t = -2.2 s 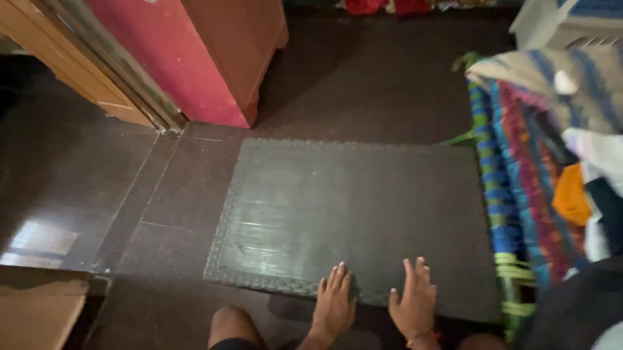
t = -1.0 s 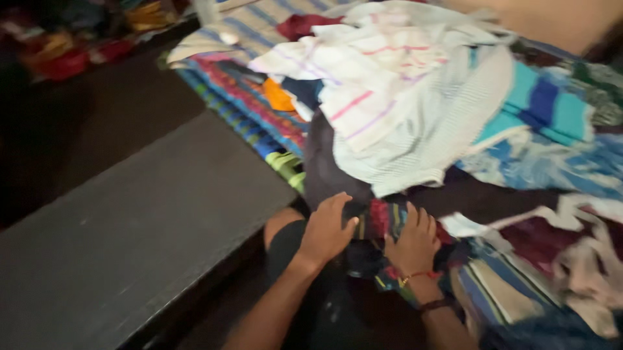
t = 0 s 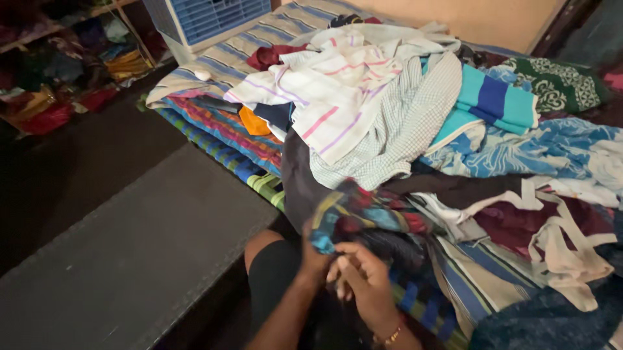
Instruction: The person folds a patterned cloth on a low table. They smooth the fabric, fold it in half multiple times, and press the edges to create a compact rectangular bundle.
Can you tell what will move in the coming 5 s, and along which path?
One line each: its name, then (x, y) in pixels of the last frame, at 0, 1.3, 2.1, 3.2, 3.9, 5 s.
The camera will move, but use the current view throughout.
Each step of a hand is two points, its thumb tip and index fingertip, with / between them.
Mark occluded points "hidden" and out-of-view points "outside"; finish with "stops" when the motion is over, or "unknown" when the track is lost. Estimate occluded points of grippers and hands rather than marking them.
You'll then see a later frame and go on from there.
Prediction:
red, blue and navy striped patterned shirt: (365, 219) (154, 297) (170, 306) (204, 293) (217, 256) (113, 261)
left hand: (337, 242)/(322, 217) outside outside (145, 319)/(120, 313) (68, 335)/(72, 327) outside
right hand: (343, 261)/(336, 259) (180, 320)/(183, 296) (147, 268)/(137, 290) (179, 287)/(176, 283) (253, 205)/(262, 194) (121, 316)/(116, 296)

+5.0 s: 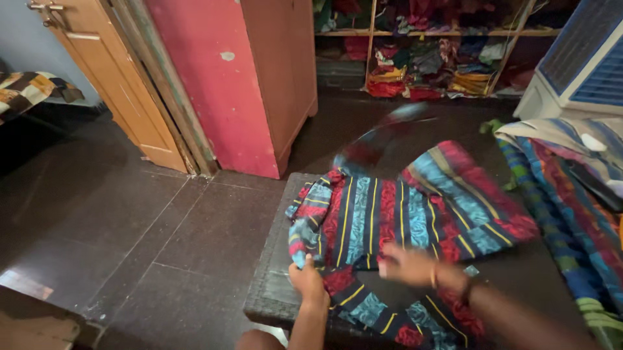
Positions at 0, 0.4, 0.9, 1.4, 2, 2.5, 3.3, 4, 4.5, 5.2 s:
red, blue and navy striped patterned shirt: (394, 222) (387, 220) (395, 223) (394, 227) (401, 227) (419, 240) (413, 237) (420, 249) (416, 251) (384, 215)
left hand: (310, 255)/(309, 256) (335, 272)/(327, 268) (294, 270)/(301, 269) (292, 243)/(282, 232) (310, 240)/(297, 222) (312, 257)/(283, 241) (290, 298)/(279, 287) (294, 283)/(270, 267) (279, 261)/(266, 253) (298, 238)/(294, 227)
right hand: (385, 271)/(387, 251) outside/(384, 349) (475, 259)/(462, 258) (498, 256)/(490, 261) (521, 246)/(514, 247) (583, 293)/(589, 293) (454, 317)/(434, 281) (552, 333)/(555, 328) (519, 304)/(519, 306) (332, 187)/(331, 178)

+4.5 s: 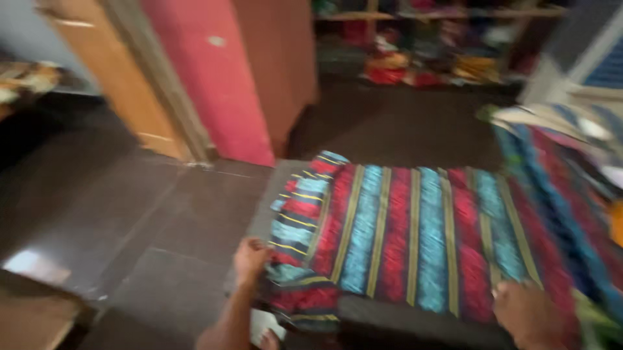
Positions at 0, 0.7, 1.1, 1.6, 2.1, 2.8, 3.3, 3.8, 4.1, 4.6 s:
red, blue and navy striped patterned shirt: (399, 238) (384, 213) (367, 209) (368, 219) (382, 228) (392, 229) (400, 240) (400, 241) (390, 243) (390, 243)
left hand: (268, 247)/(256, 240) (285, 225)/(282, 215) (281, 223)/(279, 210) (271, 229)/(260, 220) (271, 253)/(249, 248) (261, 281)/(255, 280) (247, 295)/(243, 289) (275, 326)/(264, 333) (277, 286)/(261, 275) (295, 252)/(270, 232)
right hand: (499, 290)/(500, 292) (320, 176)/(320, 167) (309, 165)/(314, 165) (342, 224)/(341, 206) (520, 274)/(538, 268) (543, 291)/(555, 307) (553, 347)/outside (563, 339)/(579, 340) (444, 299)/(445, 288) (478, 282)/(499, 262)

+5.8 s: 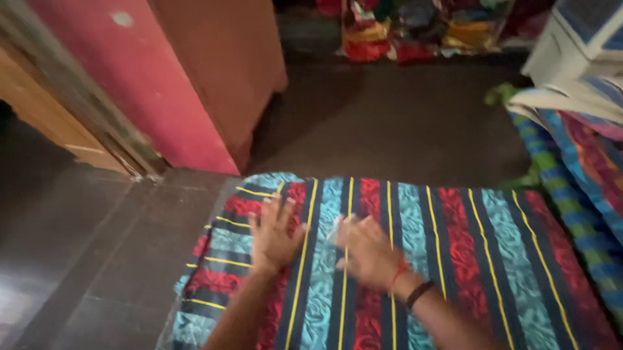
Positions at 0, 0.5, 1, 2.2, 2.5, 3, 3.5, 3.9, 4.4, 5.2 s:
red, blue and navy striped patterned shirt: (375, 272) (375, 272) (395, 296) (403, 305) (403, 311) (409, 306) (410, 341) (407, 304) (383, 288) (387, 285)
left hand: (306, 227)/(289, 201) (288, 234)/(262, 205) outside outside outside outside outside (185, 308)/(204, 310) (208, 285)/(219, 287) outside/(379, 334)
right hand: (341, 263)/(333, 236) outside/(573, 306) outside outside outside outside outside outside (597, 321)/(592, 320) outside

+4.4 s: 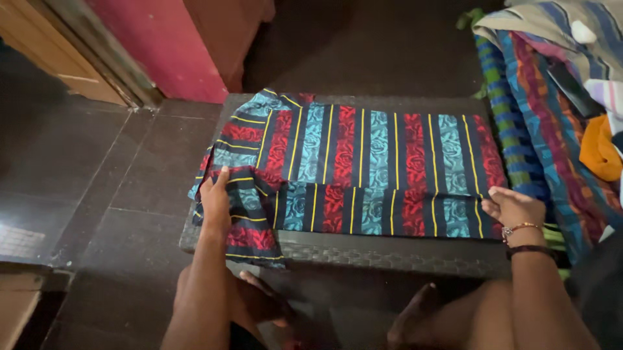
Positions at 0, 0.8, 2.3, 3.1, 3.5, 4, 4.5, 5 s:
left hand: (225, 171)/(232, 174) (354, 232)/(348, 202) (249, 209)/(260, 208) (272, 176)/(292, 163) (286, 182)/(299, 172) (266, 184)/(278, 175) (249, 201)/(252, 200) (228, 206)/(213, 213)
right hand: (496, 194)/(494, 195) (358, 239)/(367, 208) (280, 209)/(283, 210) (428, 205)/(425, 201) (426, 198)/(422, 196) (476, 194)/(481, 186) (476, 192)/(484, 174) (475, 204)/(494, 190)

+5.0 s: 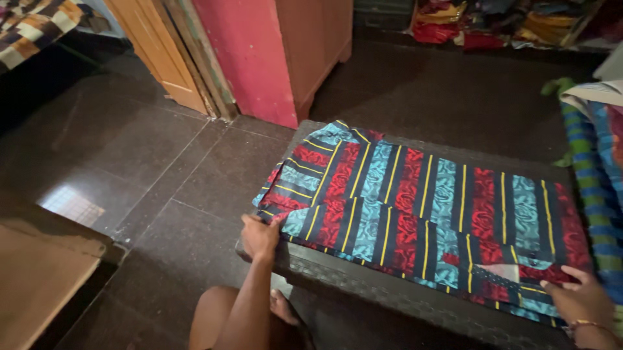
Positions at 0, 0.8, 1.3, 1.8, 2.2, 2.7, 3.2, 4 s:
left hand: (277, 219)/(261, 222) (266, 221)/(253, 229) (262, 226)/(249, 234) (258, 221)/(251, 227) (250, 229)/(243, 231) (358, 246)/(354, 218) (365, 240)/(374, 214) (319, 225)/(299, 203)
right hand: (540, 281)/(565, 271) (547, 301)/(597, 299) (549, 304)/(594, 301) (590, 305)/(607, 307) (591, 320)/(601, 316) (383, 250)/(386, 225) (364, 244)/(372, 218) (497, 292)/(537, 275)

